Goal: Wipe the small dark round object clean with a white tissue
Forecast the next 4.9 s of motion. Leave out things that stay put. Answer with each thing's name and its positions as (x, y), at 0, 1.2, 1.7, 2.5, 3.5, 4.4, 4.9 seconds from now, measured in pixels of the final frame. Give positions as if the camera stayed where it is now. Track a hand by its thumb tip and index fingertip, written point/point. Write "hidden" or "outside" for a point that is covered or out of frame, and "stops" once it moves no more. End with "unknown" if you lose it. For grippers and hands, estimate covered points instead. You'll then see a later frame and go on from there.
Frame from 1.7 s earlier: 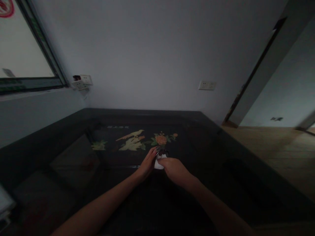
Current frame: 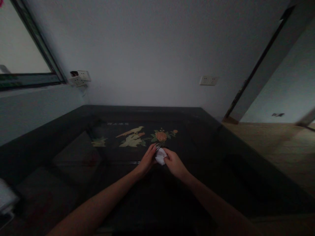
small dark round glass dish: (159, 151) (158, 150) (160, 151) (159, 149) (159, 150) (154, 150) (152, 149)
white tissue: (161, 156) (159, 155) (161, 155) (158, 156) (160, 155) (152, 156) (154, 153)
left hand: (156, 147)/(159, 145) (155, 146)/(161, 145) (155, 146)/(160, 146) (155, 146)/(160, 144) (155, 146)/(159, 144) (150, 143)/(156, 148) (147, 141)/(155, 145)
right hand: (164, 159)/(155, 153) (163, 159)/(153, 152) (161, 161)/(158, 156) (163, 160)/(152, 156) (163, 157)/(153, 149) (157, 162)/(148, 154) (154, 159)/(154, 160)

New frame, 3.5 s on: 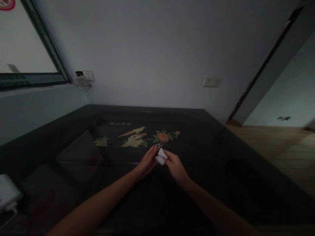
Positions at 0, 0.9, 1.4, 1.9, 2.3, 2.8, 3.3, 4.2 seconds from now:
small dark round glass dish: (161, 151) (156, 152) (154, 151) stops
white tissue: (161, 157) (154, 158) (156, 154) (150, 153) (153, 154) (151, 153) (155, 155) (152, 157)
left hand: (157, 148)/(161, 146) (152, 145)/(158, 149) (149, 142)/(157, 146) stops
right hand: (165, 159)/(155, 150) (159, 164)/(150, 156) (156, 161)/(156, 162) (156, 157)/(148, 156) (154, 161)/(153, 161) (156, 157)/(148, 156) (156, 160)/(154, 162) (155, 159)/(149, 159)

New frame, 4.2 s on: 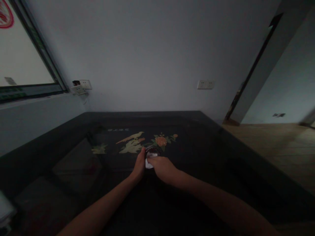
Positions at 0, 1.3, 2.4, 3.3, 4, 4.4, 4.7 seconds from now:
right hand: (153, 164)/(148, 164) (155, 167)/(153, 167) (154, 167)/(153, 167) (153, 164)/(149, 165) (155, 162)/(144, 161) (155, 163)/(147, 165) (155, 165)/(150, 166)

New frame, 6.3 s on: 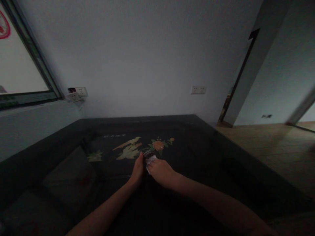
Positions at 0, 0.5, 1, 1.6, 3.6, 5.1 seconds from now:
right hand: (151, 171)/(149, 171) (151, 167)/(140, 165) (151, 171)/(149, 172) (150, 166)/(146, 157) (148, 166)/(144, 159) (150, 165)/(147, 159)

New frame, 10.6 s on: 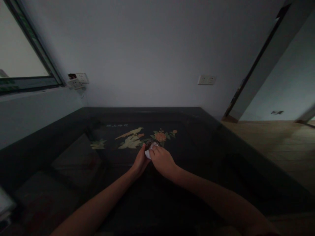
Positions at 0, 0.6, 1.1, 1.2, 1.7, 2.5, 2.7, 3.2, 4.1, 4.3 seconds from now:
small dark round glass dish: (152, 149) (152, 150) (152, 148) (151, 146) (155, 146) (156, 155) (156, 152) (154, 151) (161, 156) (162, 150)
white tissue: (151, 151) (149, 153) (170, 143) (172, 143) (173, 147) (168, 150) (168, 149) (165, 149) (159, 148) (151, 144)
left hand: (147, 144)/(154, 144) (146, 145)/(153, 146) (144, 142)/(151, 140) (143, 141)/(151, 139) (148, 142)/(155, 141) (150, 146)/(160, 151) (150, 146)/(159, 147) (154, 149)/(155, 146) (155, 150)/(159, 149) (152, 146)/(152, 143)
right hand: (153, 156)/(150, 152) (152, 155)/(148, 149) (171, 146)/(168, 140) (173, 144)/(171, 139) (173, 148)/(172, 142) (170, 153)/(166, 144) (171, 153)/(168, 143) (174, 144)/(174, 138) (160, 161)/(161, 149) (166, 151)/(167, 145)

